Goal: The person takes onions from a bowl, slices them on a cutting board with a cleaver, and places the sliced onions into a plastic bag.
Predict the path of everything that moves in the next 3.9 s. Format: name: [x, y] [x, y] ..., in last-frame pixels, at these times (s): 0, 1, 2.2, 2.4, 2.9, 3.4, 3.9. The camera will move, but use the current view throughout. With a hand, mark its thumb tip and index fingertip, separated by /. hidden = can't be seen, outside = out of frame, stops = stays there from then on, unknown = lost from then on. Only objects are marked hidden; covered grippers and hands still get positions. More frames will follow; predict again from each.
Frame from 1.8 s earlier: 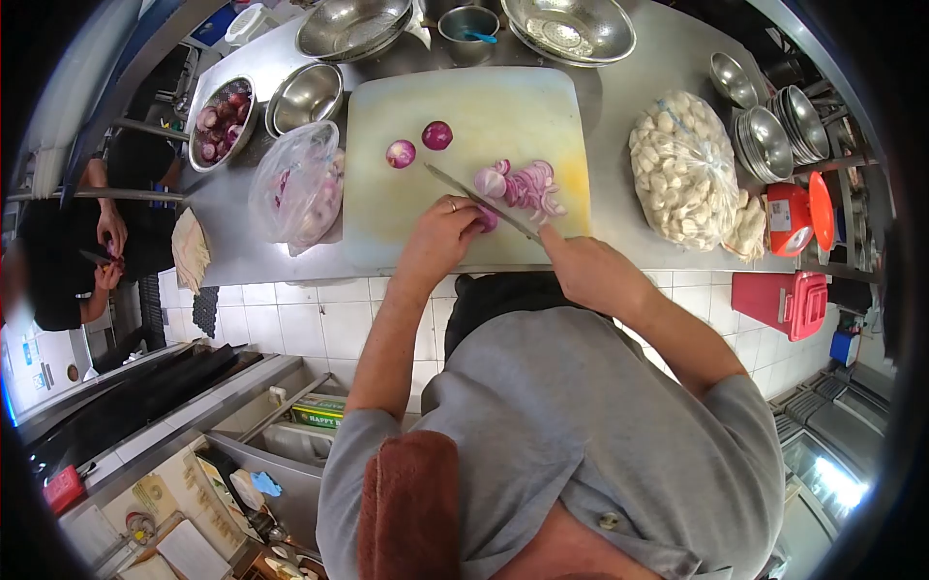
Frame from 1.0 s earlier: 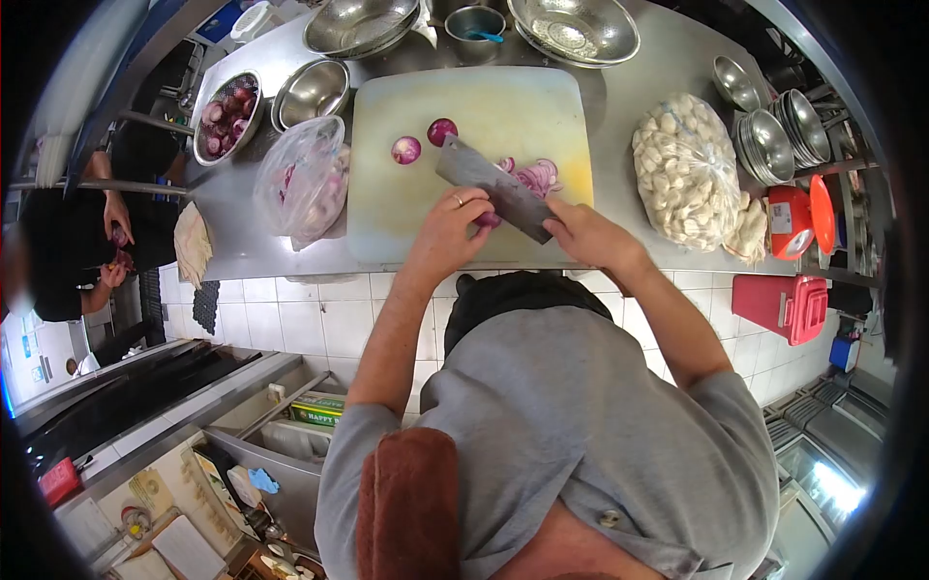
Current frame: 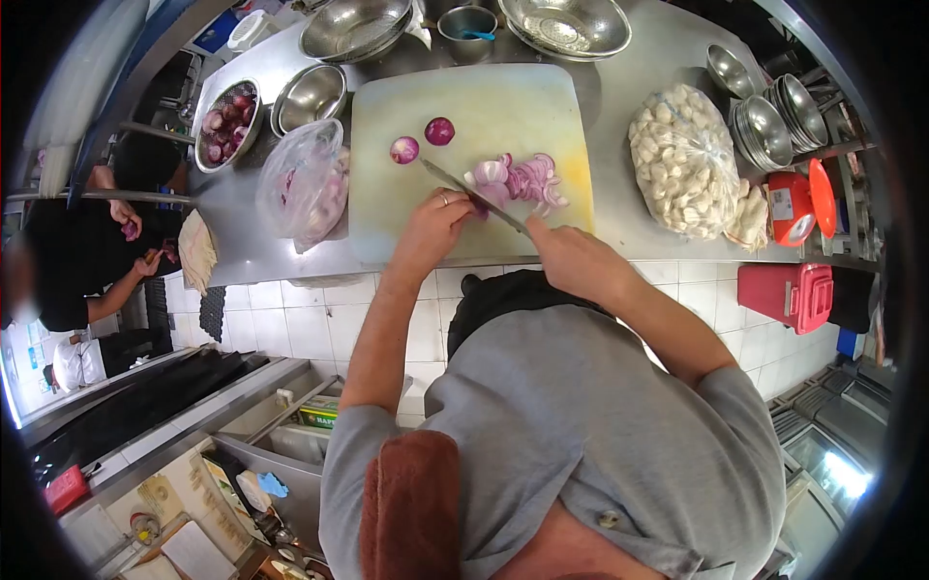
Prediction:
cleaver with wooden handle: [480, 200] [476, 194] [472, 176] [480, 161] [488, 168] [477, 194] [473, 205]
red onion half: [476, 209] [474, 212] [467, 211] [470, 210] [452, 232] [431, 239] [469, 214]
left hand: [469, 219]/[475, 210] [466, 218]/[471, 211] [465, 222]/[471, 215] [472, 219]/[476, 209] [448, 237]/[451, 228] [424, 243]/[427, 234] [459, 224]/[465, 216]
right hand: [555, 252]/[546, 235] [549, 239]/[538, 222] [547, 229]/[532, 200] [532, 206]/[535, 186] [546, 206]/[547, 194] [532, 220]/[530, 208] [541, 244]/[534, 229]

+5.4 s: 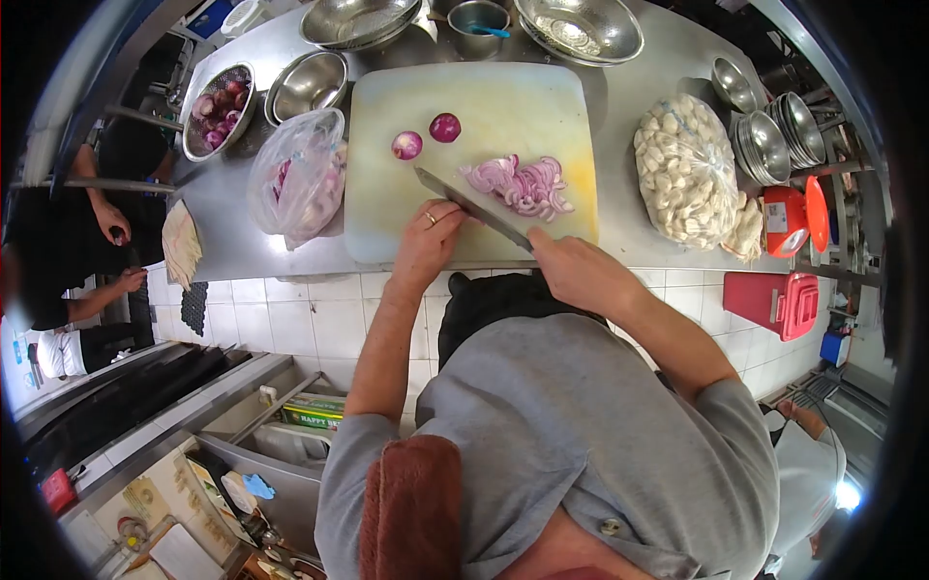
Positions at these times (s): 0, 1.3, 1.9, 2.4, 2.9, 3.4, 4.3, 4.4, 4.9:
cleaver with wooden handle: [478, 210] [478, 230] [509, 188] [487, 190] [484, 191] stops
red onion half: [495, 170] [506, 164] [492, 188] [480, 209] stops
left hand: [455, 223]/[465, 215] [508, 175]/[488, 150] [465, 196]/[456, 168] [475, 219]/[478, 201] [482, 218]/[481, 204] [483, 218]/[481, 203] [466, 212]/[474, 201] stops
right hand: [545, 260]/[545, 246] [525, 255]/[515, 230] [556, 224]/[557, 209] [545, 244]/[541, 227] [554, 248]/[543, 227] [541, 243]/[535, 229] [548, 243]/[538, 227] [556, 249]/[544, 233] [549, 244]/[535, 225]

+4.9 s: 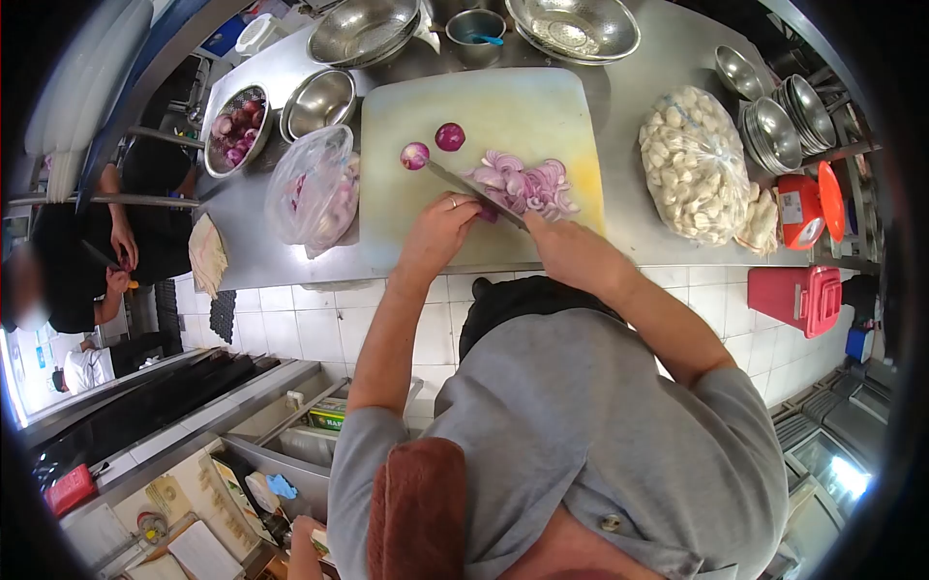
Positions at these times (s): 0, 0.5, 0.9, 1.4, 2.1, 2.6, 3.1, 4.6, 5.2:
cleaver with wooden handle: [482, 197] [480, 200] [478, 199] [480, 203] [483, 204] [476, 182] [537, 208] [582, 174] [618, 228]
left hand: [474, 217]/[479, 209] [475, 218]/[479, 210] [471, 217]/[476, 211] [468, 217]/[473, 212] [464, 220]/[473, 214] [452, 219]/[462, 207] [531, 226]/[526, 183] [359, 186]/[324, 179] [572, 220]/[506, 174]
right hand: [553, 245]/[539, 227] [545, 243]/[538, 231] [551, 250]/[539, 232] [553, 253]/[547, 237] [548, 251]/[547, 235] [541, 225]/[536, 209] [584, 219]/[571, 204] [612, 226]/[607, 214] [635, 279]/[630, 265]

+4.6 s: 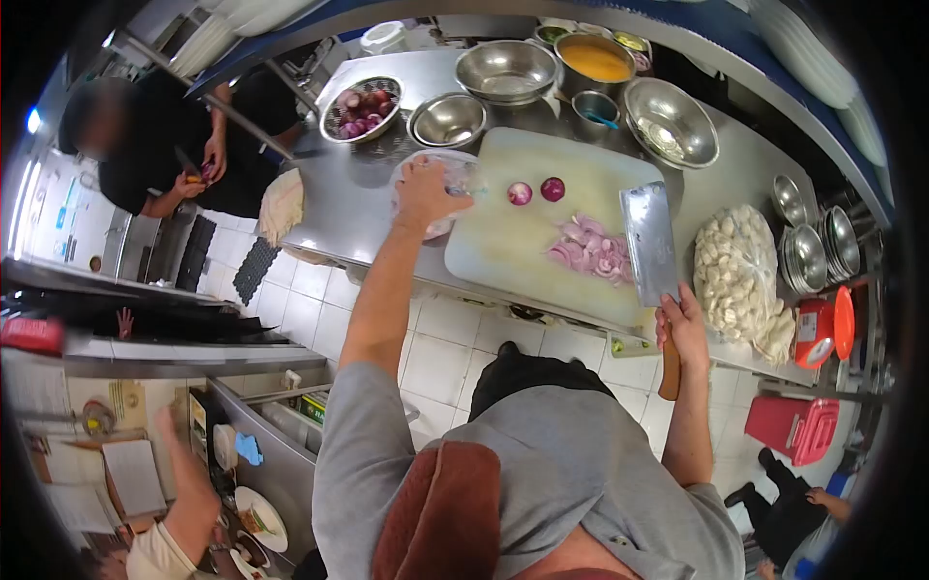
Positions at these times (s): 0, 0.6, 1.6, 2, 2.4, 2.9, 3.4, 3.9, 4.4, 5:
cleaver with wooden handle: [650, 249] [664, 303] [579, 284] [467, 219] [489, 201] [652, 226] [665, 248] [630, 248] [492, 191] [646, 206]
pile of sliced red onion: [591, 249] [591, 249] [533, 207] [433, 168] [427, 177] [420, 189] stops
small bunch of onion slices: hidden hidden [600, 225] [600, 225] [600, 225] [600, 225] [624, 224] [617, 215] [458, 160] hidden
left hand: [467, 199]/[439, 181] [631, 286]/[594, 231] [550, 214]/[531, 192] [440, 167]/[423, 162] [427, 171]/[416, 164] [484, 184]/[478, 174] [626, 236]/[592, 202] [609, 209]/[597, 196] [452, 155]/[448, 150] [408, 179]/[411, 166]
right hand: [663, 296]/[660, 287] [667, 350]/[665, 338] [590, 315]/[580, 297] [479, 234]/[477, 229] [523, 230]/[518, 229] [682, 271]/[676, 265] [679, 288]/[673, 286] [642, 289]/[635, 287] [517, 222]/[522, 229] [666, 245]/[662, 245]

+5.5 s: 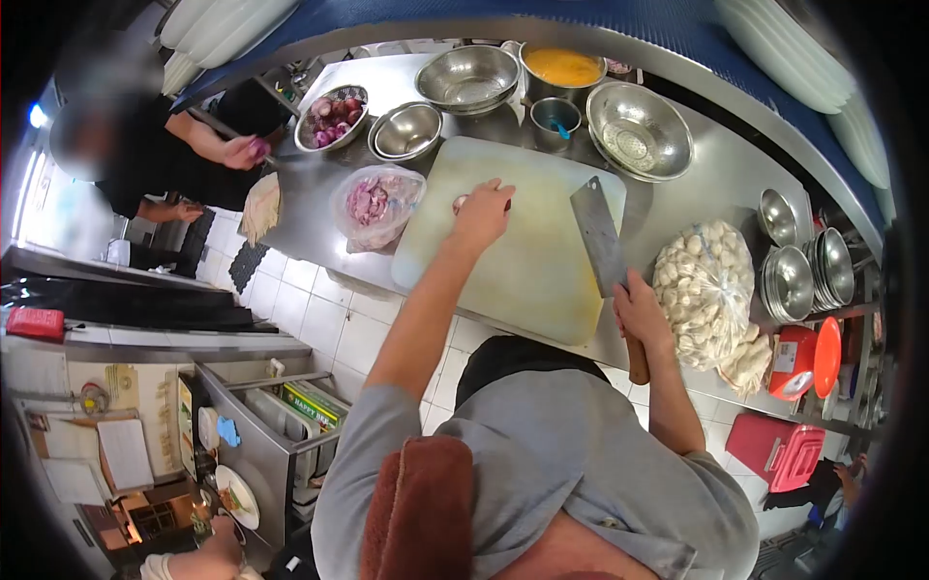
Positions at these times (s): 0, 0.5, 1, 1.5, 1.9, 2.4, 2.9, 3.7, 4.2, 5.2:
cleaver with wooden handle: [599, 241] [601, 243] [569, 234] [529, 223] [528, 231] [544, 252] [515, 227] [528, 224] [535, 241] [530, 241]
dark red peeled onion: [502, 203] [527, 249] [526, 249] [527, 249] [527, 252] [529, 251] [529, 248] [529, 245] [523, 257] [524, 262]
left hand: [507, 203]/[511, 188] [532, 248]/[524, 236] [524, 244]/[522, 235] [518, 244]/[515, 237] [523, 245]/[521, 241] [522, 247]/[520, 246] [520, 248]/[518, 247] [535, 258]/[528, 232] [526, 269]/[524, 253] [522, 258]/[526, 251]
right hand: [615, 286]/[619, 285] [618, 293]/[625, 288] [592, 285]/[598, 277] [565, 283]/[567, 267] [563, 291]/[565, 273] [584, 322]/[585, 304] [551, 288]/[551, 275] [554, 265]/[559, 260] [571, 288]/[573, 276] [573, 296]/[578, 291]

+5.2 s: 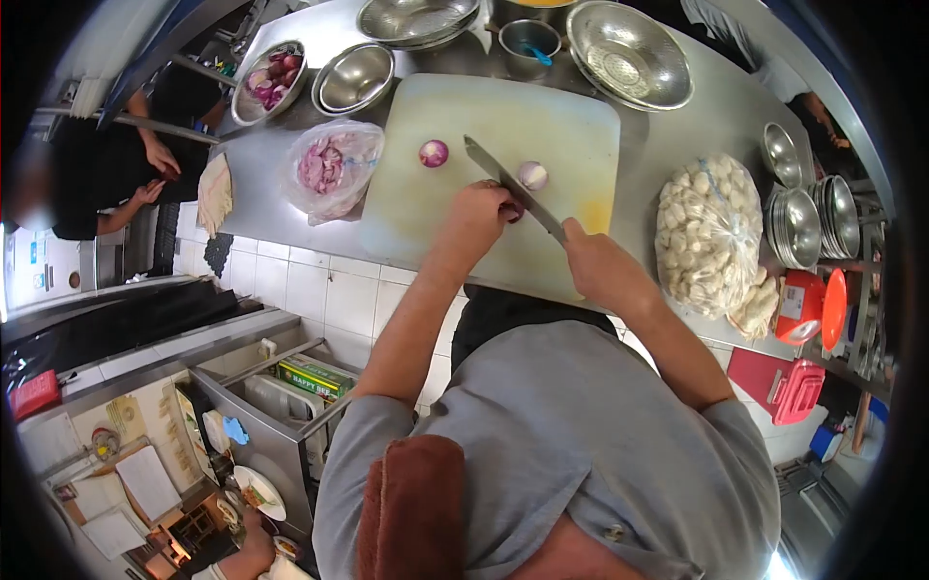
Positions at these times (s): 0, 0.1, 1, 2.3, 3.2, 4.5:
left hand: [508, 209]/[512, 199] [512, 212]/[514, 203] [499, 220]/[490, 215] [497, 221]/[510, 217] [490, 219]/[505, 216] [487, 219]/[494, 216]
right hand: [574, 251]/[578, 244] [565, 245]/[569, 238] [570, 233]/[577, 221] [561, 258]/[559, 245] [558, 257]/[559, 244] [551, 238]/[558, 231]

